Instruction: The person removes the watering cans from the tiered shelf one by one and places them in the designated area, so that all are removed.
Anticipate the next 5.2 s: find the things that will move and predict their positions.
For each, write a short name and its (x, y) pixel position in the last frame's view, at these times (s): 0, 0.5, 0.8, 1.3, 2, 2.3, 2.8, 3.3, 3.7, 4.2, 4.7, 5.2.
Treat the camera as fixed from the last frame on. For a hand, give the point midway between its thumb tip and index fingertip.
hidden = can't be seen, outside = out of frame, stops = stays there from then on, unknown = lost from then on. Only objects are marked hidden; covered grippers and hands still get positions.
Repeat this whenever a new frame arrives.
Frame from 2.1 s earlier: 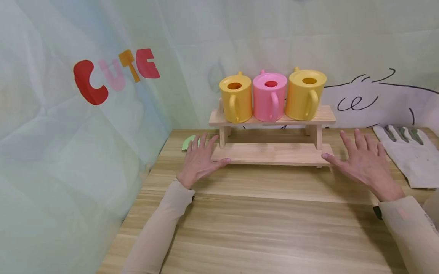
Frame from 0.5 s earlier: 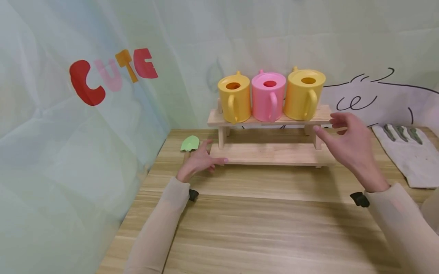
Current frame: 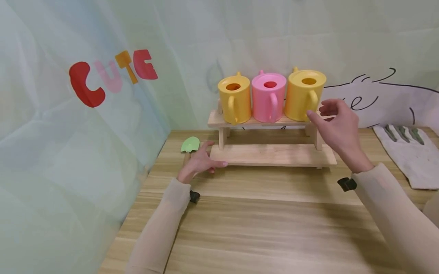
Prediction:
large yellow watering can: (304, 95) (304, 95) (304, 95) (304, 94) (304, 94) (305, 95) (307, 96) (316, 100) (321, 108) (327, 123) (336, 141) (333, 161)
right hand: (305, 108) (300, 102) (298, 102) (293, 100) (293, 100) (298, 102) (305, 106) (316, 113) (324, 124) (329, 140) (340, 159) (339, 182)

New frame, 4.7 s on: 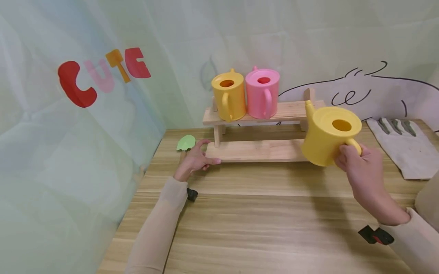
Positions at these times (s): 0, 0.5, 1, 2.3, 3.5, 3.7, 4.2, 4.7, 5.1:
large yellow watering can: (330, 135) (327, 156) (324, 170) (321, 176) (316, 182) stops
right hand: (334, 153) (333, 176) (329, 189) (322, 197) (339, 177) (338, 165) (319, 143) (295, 123) (281, 113)

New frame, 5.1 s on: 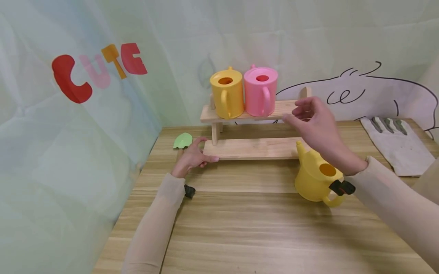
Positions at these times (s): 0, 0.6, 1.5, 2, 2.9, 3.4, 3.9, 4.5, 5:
pink watering can: (261, 91) (261, 91) (261, 91) (261, 91) (260, 91) (262, 92) (263, 93) (266, 95) (268, 101)
right hand: (279, 111) (263, 102) (255, 101) (251, 102) (249, 98) (255, 98) (257, 99) (260, 102) (267, 110)

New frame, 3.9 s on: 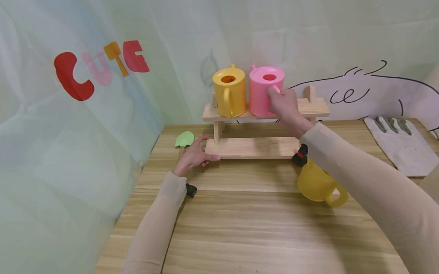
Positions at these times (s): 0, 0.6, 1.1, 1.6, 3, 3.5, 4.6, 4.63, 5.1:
pink watering can: (266, 91) (269, 94) (272, 100) (274, 112) (277, 159) (279, 170) (280, 175) stops
right hand: (260, 97) (263, 101) (271, 110) (275, 125) (276, 175) (277, 186) (277, 195) (277, 195) (273, 194)

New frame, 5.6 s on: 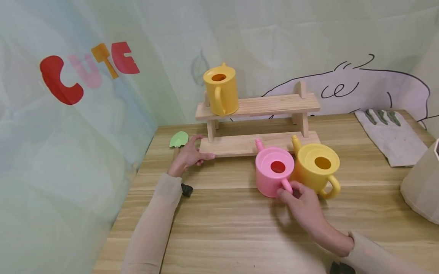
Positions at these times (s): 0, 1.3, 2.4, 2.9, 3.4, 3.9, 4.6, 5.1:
right hand: (268, 188) (284, 180) (257, 137) (235, 117) (220, 105) (211, 105) (205, 104) (203, 103)

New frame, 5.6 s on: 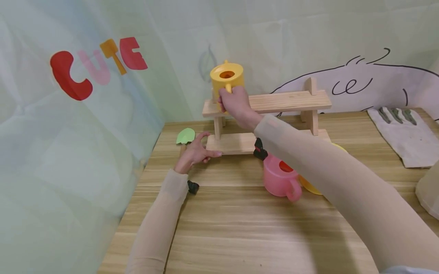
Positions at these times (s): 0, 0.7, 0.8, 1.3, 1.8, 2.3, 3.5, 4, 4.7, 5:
small yellow watering can: (228, 85) (228, 87) (228, 87) (230, 90) (229, 96) (230, 106) (235, 143) (237, 157) (236, 165) (237, 166)
right hand: (213, 96) (217, 98) (217, 98) (220, 103) (222, 111) (223, 122) (233, 163) (234, 177) (232, 184) (232, 185)

